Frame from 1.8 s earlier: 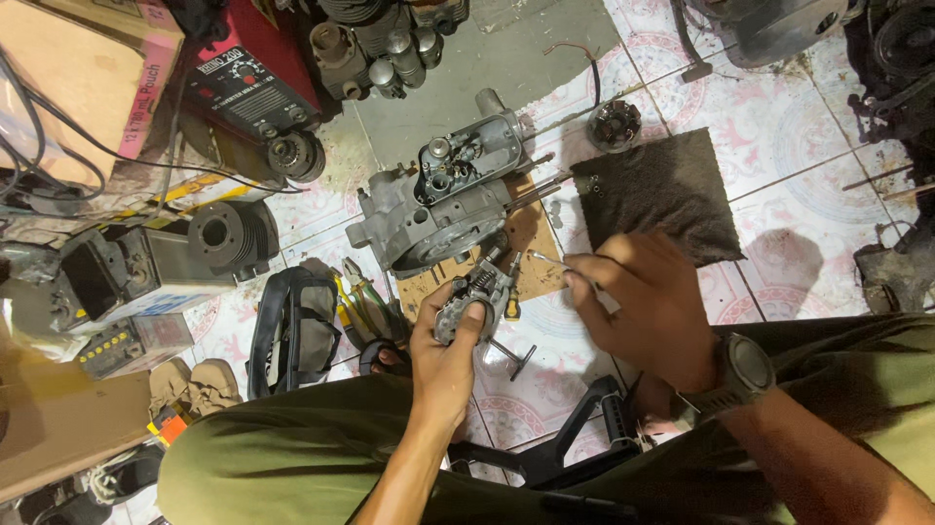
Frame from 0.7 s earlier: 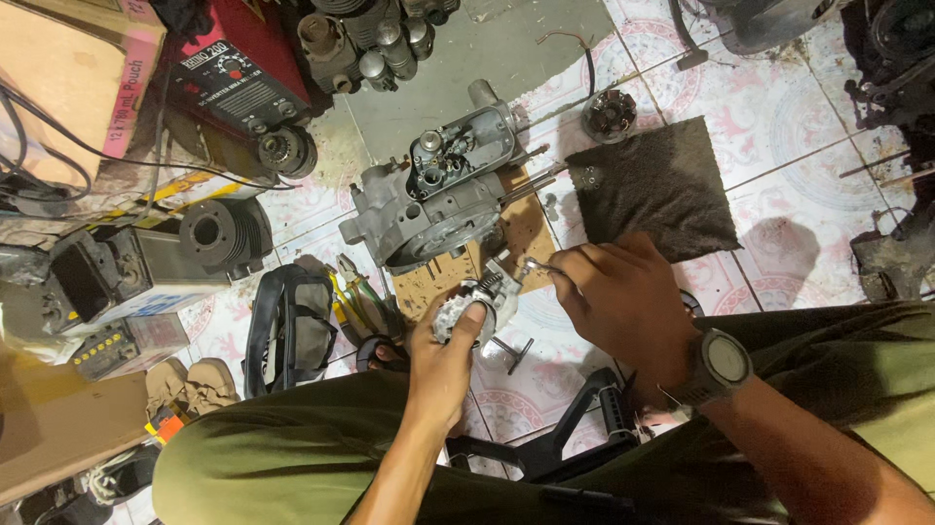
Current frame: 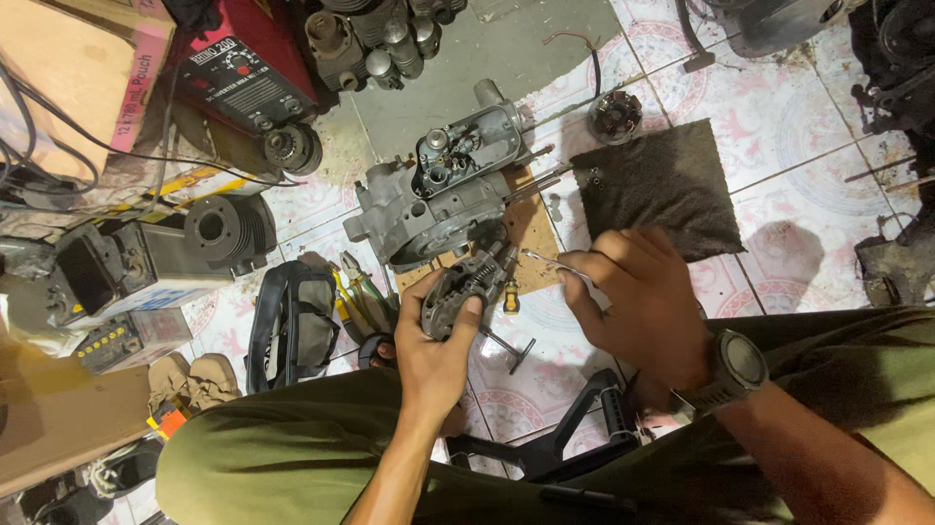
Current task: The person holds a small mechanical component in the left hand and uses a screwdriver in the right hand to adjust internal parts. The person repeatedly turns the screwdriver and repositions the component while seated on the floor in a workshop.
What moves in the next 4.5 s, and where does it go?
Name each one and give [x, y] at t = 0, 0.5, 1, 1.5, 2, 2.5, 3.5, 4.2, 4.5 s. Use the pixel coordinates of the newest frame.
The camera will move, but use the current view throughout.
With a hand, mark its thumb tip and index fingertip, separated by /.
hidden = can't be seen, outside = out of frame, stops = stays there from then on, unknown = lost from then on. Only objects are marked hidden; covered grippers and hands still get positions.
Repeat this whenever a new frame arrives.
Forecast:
small gray metal housing with spring: [460, 295] [470, 299] [467, 296] [469, 302] [462, 294] [466, 296] [460, 294] [475, 307] [485, 310]
left hand: [476, 303]/[444, 275] [491, 311]/[445, 270] [482, 307]/[455, 282] [466, 292]/[474, 290] [473, 302]/[443, 273] [484, 310]/[452, 278] [467, 300]/[449, 277] [473, 304]/[473, 301] [479, 300]/[491, 303]

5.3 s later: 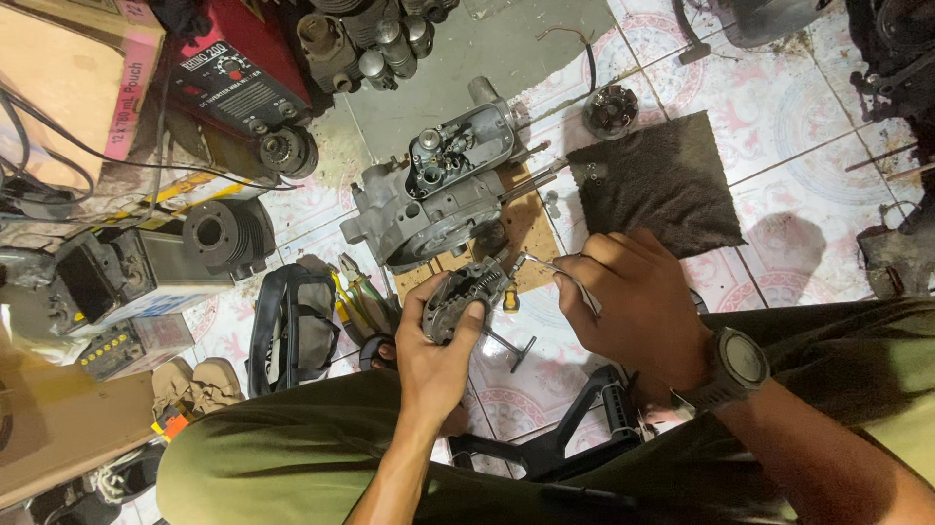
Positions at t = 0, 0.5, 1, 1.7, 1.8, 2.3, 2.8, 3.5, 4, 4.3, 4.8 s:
small gray metal housing with spring: [462, 299] [465, 301] [488, 317] [460, 300] [461, 300] [466, 301] [485, 316] [461, 299] [472, 306] [466, 301] [476, 311]
left hand: [480, 310]/[449, 277] [469, 303]/[458, 287] [484, 307]/[495, 305] [478, 310]/[448, 278] [479, 311]/[448, 278] [485, 314]/[452, 279] [486, 305]/[487, 314] [480, 311]/[446, 276] [493, 323]/[449, 276] [487, 317]/[453, 284] [471, 298]/[480, 304]

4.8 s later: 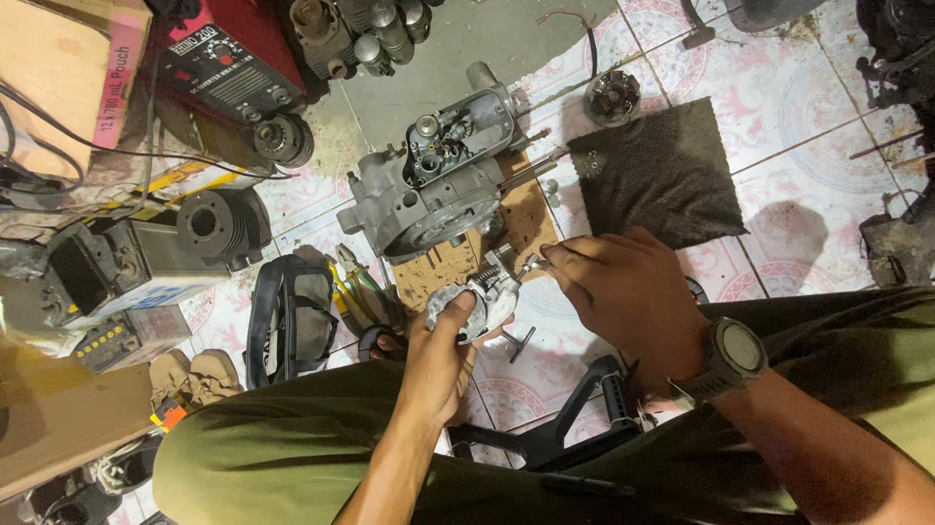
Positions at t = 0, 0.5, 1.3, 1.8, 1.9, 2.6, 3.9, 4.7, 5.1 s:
small gray metal housing with spring: [473, 303] [450, 292] [471, 305] [448, 294] [447, 294] [461, 298] [457, 297] [464, 301] [469, 304]
small silver wrench: [544, 264] [548, 259] [541, 266] [550, 250] [547, 256] [542, 261] [557, 246] [546, 262] [545, 263]
left hand: [468, 290]/[477, 296] [466, 301]/[436, 269] [461, 318]/[461, 313] [449, 295]/[440, 278] [458, 303]/[437, 275] [463, 301]/[452, 284] [448, 309]/[440, 298] [485, 311]/[438, 269] [489, 314]/[441, 272]
right hand: [555, 262]/[546, 256] [555, 268]/[551, 256] [553, 265]/[542, 259] [566, 258]/[554, 249] [558, 267]/[551, 256] [552, 269]/[547, 259] [571, 257]/[559, 248] [553, 269]/[529, 247] [554, 269]/[529, 247]

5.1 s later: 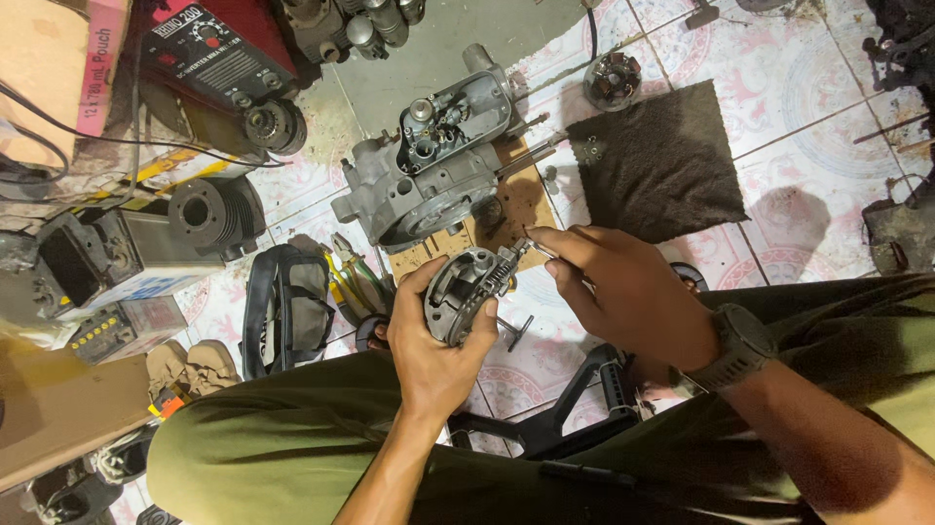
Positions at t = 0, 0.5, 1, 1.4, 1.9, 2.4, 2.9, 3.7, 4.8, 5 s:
small gray metal housing with spring: [466, 293] [485, 302] [457, 293] [458, 291] [474, 296] [480, 300] [463, 296] [472, 298] [457, 295] [454, 293]
small silver wrench: [545, 251] [540, 260] [553, 252] [554, 257] [560, 262] [547, 256] [554, 245] [562, 266] [563, 248] [560, 259]
left hand: [486, 303]/[438, 260] [464, 284]/[495, 292] [445, 290]/[452, 291] [479, 304]/[446, 265] [493, 312]/[448, 264] [462, 280]/[483, 291] [456, 277]/[471, 281] [495, 315]/[452, 259] [451, 289]/[454, 290] [470, 303]/[440, 268]
right hand: [554, 258]/[528, 235] [541, 264]/[534, 245] [553, 251]/[539, 223] [548, 260]/[539, 222] [553, 265]/[539, 237] [543, 259]/[534, 237] [560, 246]/[550, 232] [563, 270]/[540, 242] [561, 250]/[554, 239] [553, 257]/[540, 247]

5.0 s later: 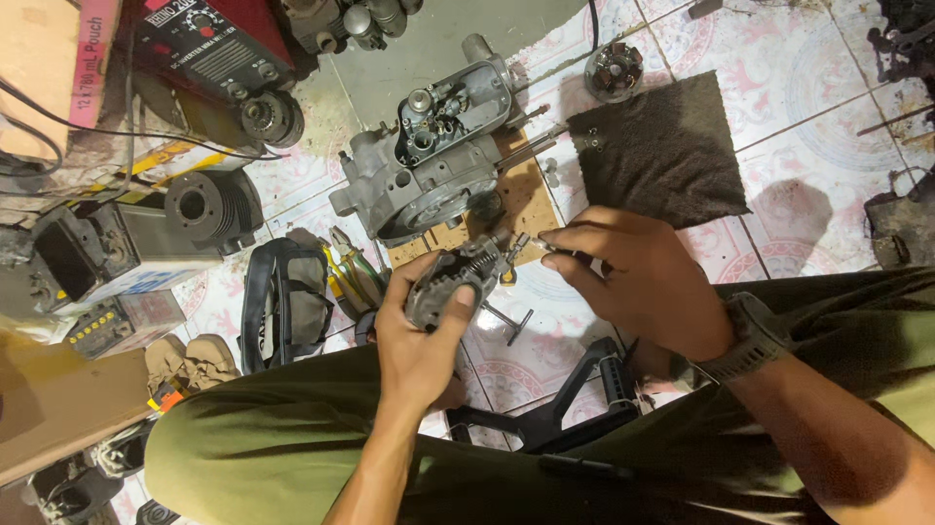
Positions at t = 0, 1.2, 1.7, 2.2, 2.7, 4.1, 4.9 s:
small gray metal housing with spring: [453, 286] [471, 291] [464, 290] [474, 292] [470, 289] [471, 333] [465, 308]
small silver wrench: [560, 251] [549, 247] [563, 230] [564, 244] [646, 236] hidden [575, 121]
left hand: [469, 296]/[439, 261] [468, 270]/[480, 276] [456, 283]/[461, 287] [477, 296]/[468, 272] [467, 283]/[462, 267] [477, 332]/[464, 304] [469, 306]/[461, 288]
right hand: [553, 249]/[539, 239] [551, 252]/[533, 231] [565, 238]/[558, 229] [551, 249]/[551, 263] [602, 193]/[598, 191] [586, 148]/[590, 140] [569, 121]/[585, 137]

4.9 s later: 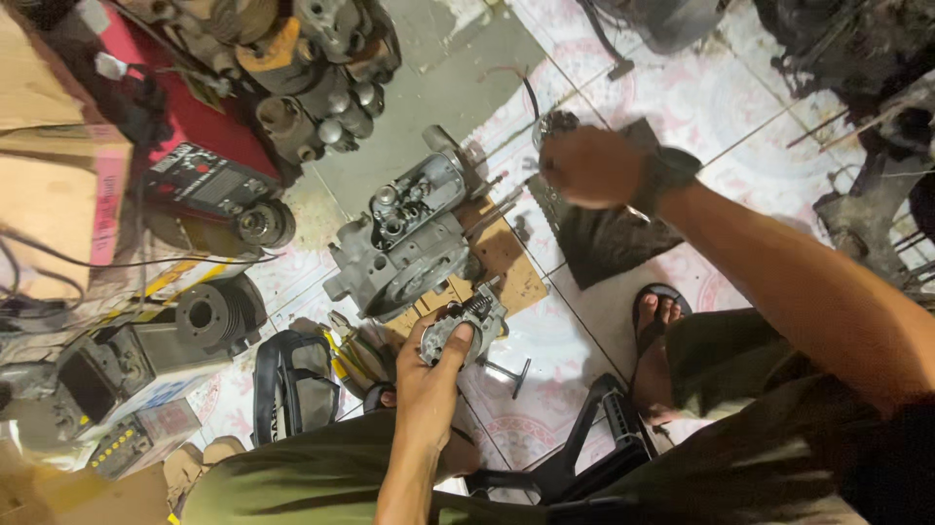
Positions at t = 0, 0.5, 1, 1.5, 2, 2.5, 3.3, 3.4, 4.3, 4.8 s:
small gray metal housing with spring: [460, 330] [466, 323] [475, 328] [473, 328] [471, 330] [473, 329] [489, 329] [492, 332] [493, 330] [467, 324]
small silver wrench: [549, 165] [557, 288] [544, 293] [544, 287] [542, 288] [538, 289] [533, 299] [534, 300] [530, 298] [560, 283]
left hand: [463, 327]/[456, 313] [473, 328]/[459, 304] [491, 340]/[461, 306] [498, 343]/[452, 304] [497, 341]/[446, 303] [496, 342]/[448, 305] [503, 344]/[478, 299] [507, 348]/[480, 301] [496, 337]/[481, 309] [484, 336]/[452, 292]
right hand: [544, 165]/[559, 177] [561, 298]/[546, 279] [559, 306]/[542, 288] [561, 303]/[542, 279] [560, 307]/[538, 280] [556, 310]/[537, 276] [544, 315]/[533, 284] [538, 318]/[538, 317] [550, 303]/[529, 308] [566, 290]/[544, 265]

